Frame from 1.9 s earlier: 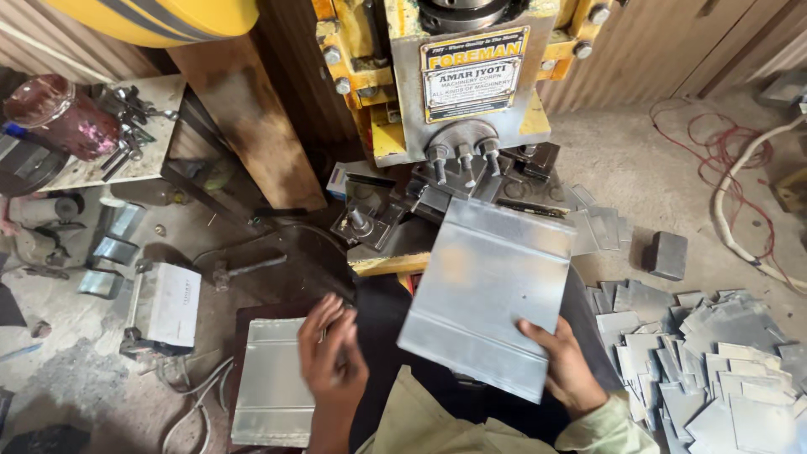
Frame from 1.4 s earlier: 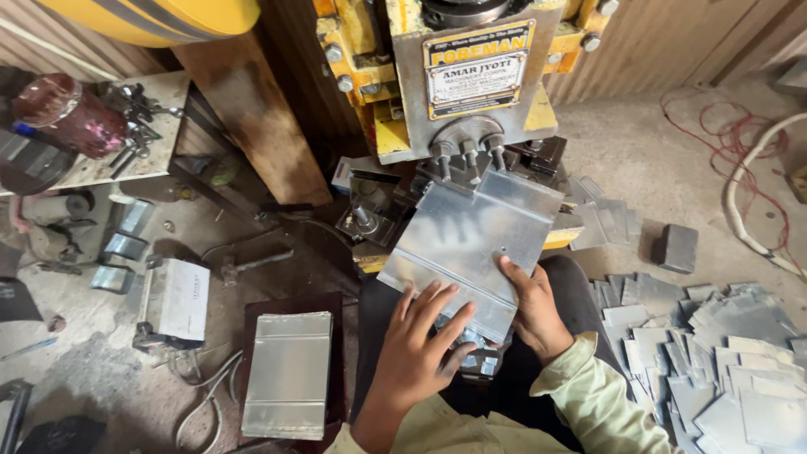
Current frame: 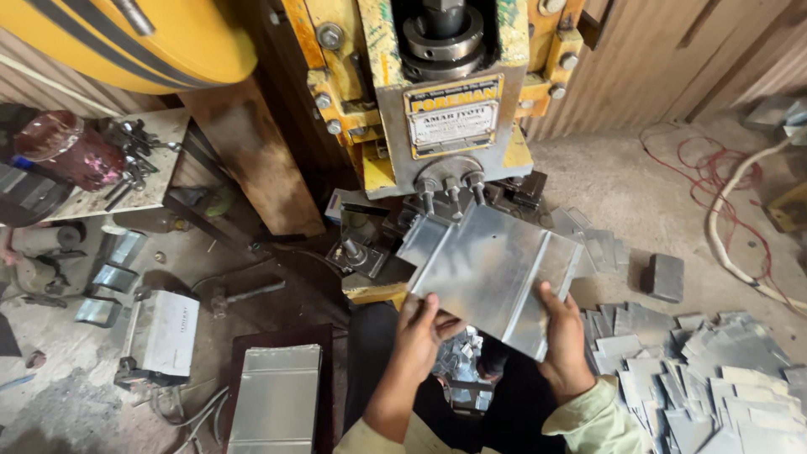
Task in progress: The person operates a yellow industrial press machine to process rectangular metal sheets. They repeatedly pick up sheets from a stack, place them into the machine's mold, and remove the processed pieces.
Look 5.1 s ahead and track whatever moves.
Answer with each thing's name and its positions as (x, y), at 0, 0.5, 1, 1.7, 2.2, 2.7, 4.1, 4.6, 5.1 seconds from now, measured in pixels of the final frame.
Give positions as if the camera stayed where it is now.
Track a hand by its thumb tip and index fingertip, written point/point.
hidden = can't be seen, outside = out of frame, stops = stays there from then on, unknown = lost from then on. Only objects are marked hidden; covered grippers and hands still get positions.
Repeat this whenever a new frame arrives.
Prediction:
ribbed metal sheet: (492, 277) (489, 267) (469, 318) (457, 283) (456, 277) (490, 320) (478, 268) (626, 290) (603, 280)
left hand: (431, 297)/(436, 296) (430, 283)/(442, 277) (378, 337)/(387, 327) (412, 326)/(414, 305) (379, 311)/(408, 300) (421, 320)/(422, 303) (418, 288)/(428, 271) (394, 372)/(421, 349) (331, 351)/(322, 339)
right hand: (542, 288)/(533, 280) (545, 271)/(536, 263) (553, 272)/(516, 282) (494, 285)/(486, 275) (499, 287)/(491, 278) (600, 289)/(527, 281) (555, 260)/(527, 253) (690, 319)/(677, 302) (677, 311)/(637, 290)

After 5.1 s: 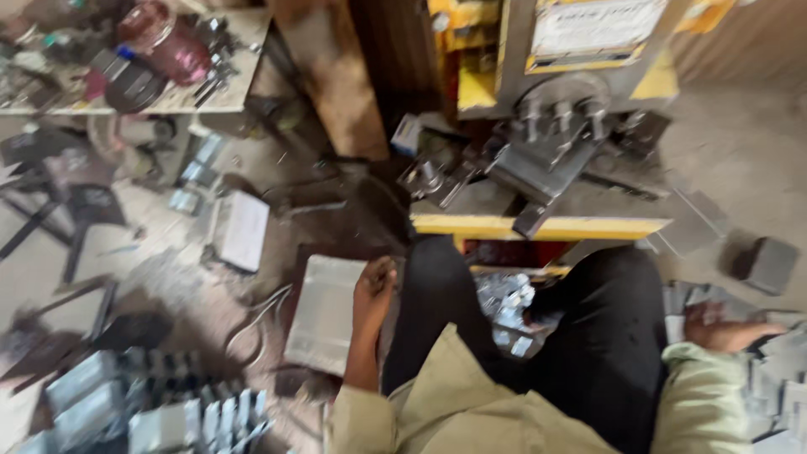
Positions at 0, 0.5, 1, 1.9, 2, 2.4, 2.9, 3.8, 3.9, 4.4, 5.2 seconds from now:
ribbed metal sheet: (725, 251) (701, 237) stops
ribbed metal sheet: (325, 315) (325, 315) (325, 315) (341, 262) (391, 244) (544, 293) (570, 227) (574, 219) (556, 215) (553, 217) (562, 254)
left hand: (392, 271)/(385, 259) (348, 286)/(307, 282) (384, 280)/(348, 265) (334, 286)/(330, 270) (348, 280)/(345, 272) (482, 257)/(471, 232) (508, 299)/(510, 276) (461, 253)/(462, 240) (452, 254)/(454, 241) (433, 253)/(434, 242) (489, 268)/(496, 261)
right hand: (802, 304)/(750, 272) (778, 290)/(730, 259) (764, 283)/(714, 256) (710, 259)/(690, 257) (663, 271)/(648, 269) (567, 327)/(570, 296) (597, 243)/(590, 226) (599, 226)/(593, 212) (598, 226)/(594, 211) (597, 226)/(591, 211) (677, 268)/(606, 252)

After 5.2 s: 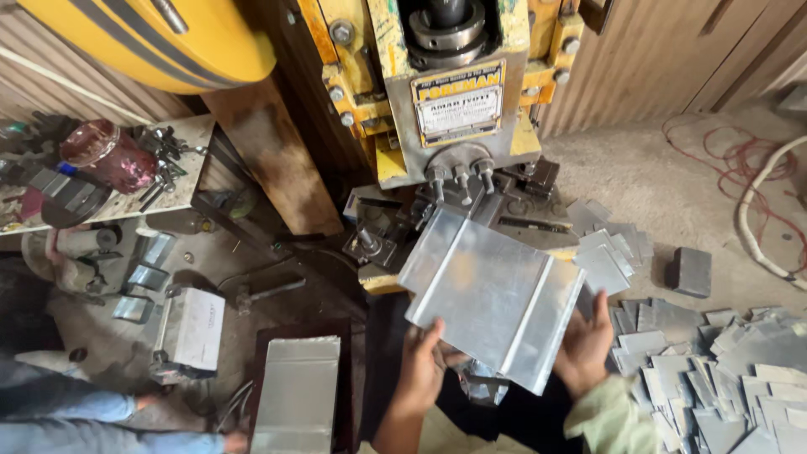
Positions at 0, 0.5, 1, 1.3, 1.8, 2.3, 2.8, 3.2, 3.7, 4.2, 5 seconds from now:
ribbed metal sheet: (492, 299) (506, 273) (505, 256) (512, 272) (472, 295) (482, 258) (481, 272) (498, 282) (503, 266) (508, 267) (693, 207)
left hand: (439, 323)/(446, 316) (450, 298)/(451, 304) (451, 280)/(451, 286) (430, 282)/(447, 279) (421, 341)/(420, 321) (430, 307)/(426, 283) (400, 299)/(427, 285) (440, 308)/(445, 296) (452, 296)/(460, 298) (459, 292)/(468, 290) (350, 368)/(344, 350)
right hand: (594, 294)/(538, 291) (561, 289)/(551, 277) (564, 268)/(555, 257) (568, 284)/(565, 270) (577, 292)/(530, 280) (513, 274)/(502, 271) (518, 288)/(509, 286) (609, 279)/(550, 275) (582, 271)/(551, 260) (584, 273)/(565, 268) (710, 278)/(701, 276)

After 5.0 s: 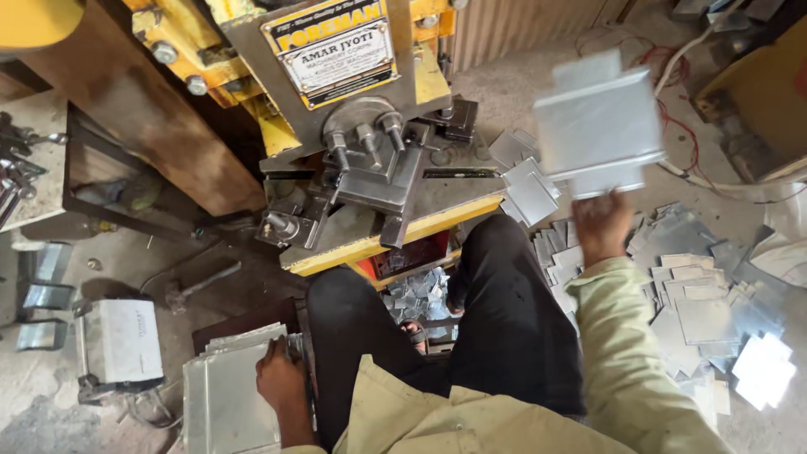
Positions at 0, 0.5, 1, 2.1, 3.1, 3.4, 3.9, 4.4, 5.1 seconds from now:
ribbed metal sheet: (599, 126) (527, 169) stops
ribbed metal sheet: (237, 401) (246, 345) (409, 278) (401, 288) (423, 202) (421, 191) (414, 196) (412, 203) (425, 268)
left hand: (292, 353)/(282, 337) (248, 381)/(234, 370) (312, 338)/(296, 328) (329, 304)/(322, 291) (387, 248)/(397, 251) (387, 242)/(395, 238) (388, 252)/(395, 256) (383, 250)/(391, 244) (362, 314)/(368, 312)
right hand: (619, 192)/(611, 191) (544, 250)/(532, 256) (461, 296)/(457, 278) (458, 299)/(457, 274) (494, 226)/(497, 204) (495, 225)/(499, 204) (490, 230)/(492, 211) (491, 232)/(493, 210) (561, 234)/(489, 245)

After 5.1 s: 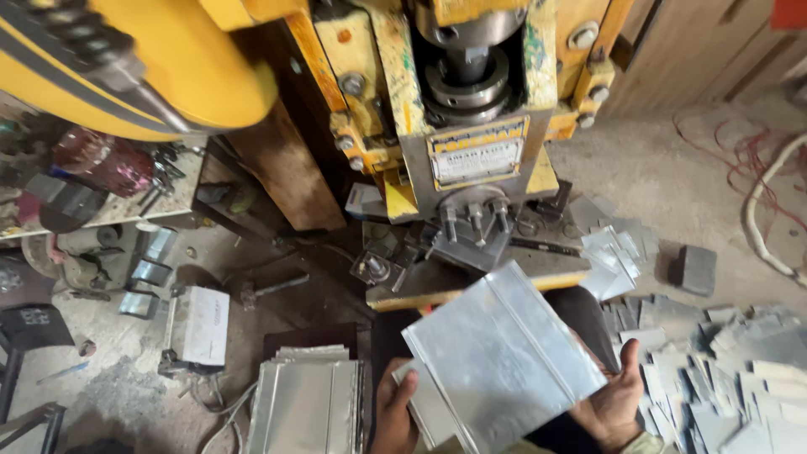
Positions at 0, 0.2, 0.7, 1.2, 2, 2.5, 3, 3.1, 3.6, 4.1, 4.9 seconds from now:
ribbed metal sheet: (501, 361) (479, 334) (472, 306) (476, 300) (507, 309) (501, 294) (505, 290) (504, 293) (507, 286) (638, 281) (603, 268)
ribbed metal sheet: (304, 409) (304, 409) (304, 409) (304, 409) (304, 409) (304, 409) (304, 409) (304, 409) (304, 409) (304, 409) (320, 405)
left hand: (413, 369)/(419, 366) (411, 373)/(417, 364) (422, 356)/(420, 336) (425, 345)/(423, 325) (437, 333)/(442, 332) (447, 321)/(450, 326) (448, 321)/(452, 325) (447, 323)/(450, 327) (453, 317)/(451, 315) (340, 376)/(320, 357) (334, 403)/(326, 383)
right hand: (634, 336)/(552, 326) (582, 361)/(523, 336) (503, 335)/(503, 314) (505, 319)/(503, 303) (619, 322)/(569, 311) (560, 316)/(556, 295) (563, 312)/(557, 293) (562, 314)/(559, 295) (563, 307)/(562, 290) (703, 335)/(701, 316) (654, 324)/(642, 319)

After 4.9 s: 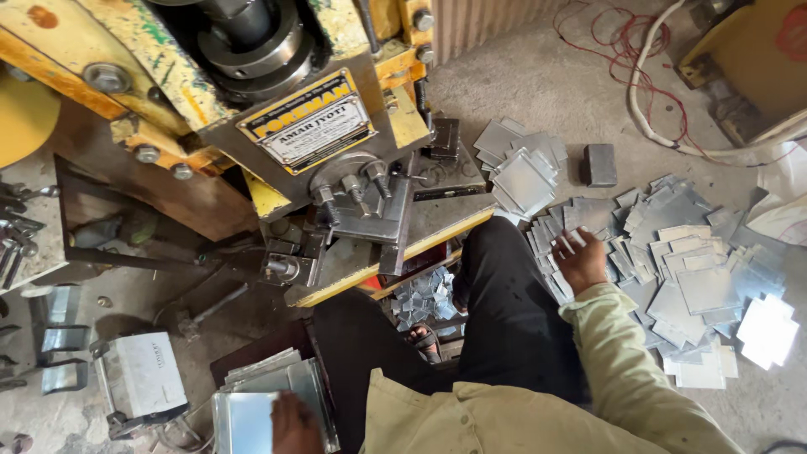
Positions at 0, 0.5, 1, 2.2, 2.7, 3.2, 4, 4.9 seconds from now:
ribbed metal sheet: (262, 422) (309, 353) (382, 323) (356, 287) (353, 290) (357, 322) (411, 281) (406, 263)
left hand: (304, 399)/(289, 384) (237, 411)/(242, 394) (344, 368)/(334, 363) (347, 323)/(328, 302) (343, 324)/(323, 303) (307, 335)/(328, 303) (372, 297)/(380, 287) (374, 283)/(384, 274)
right hand: (579, 229)/(569, 228) (486, 314)/(463, 316) (464, 334)/(456, 314) (451, 271)/(445, 257) (445, 270)/(438, 255) (455, 281)/(447, 266) (506, 269)/(503, 253) (502, 239)/(498, 222)

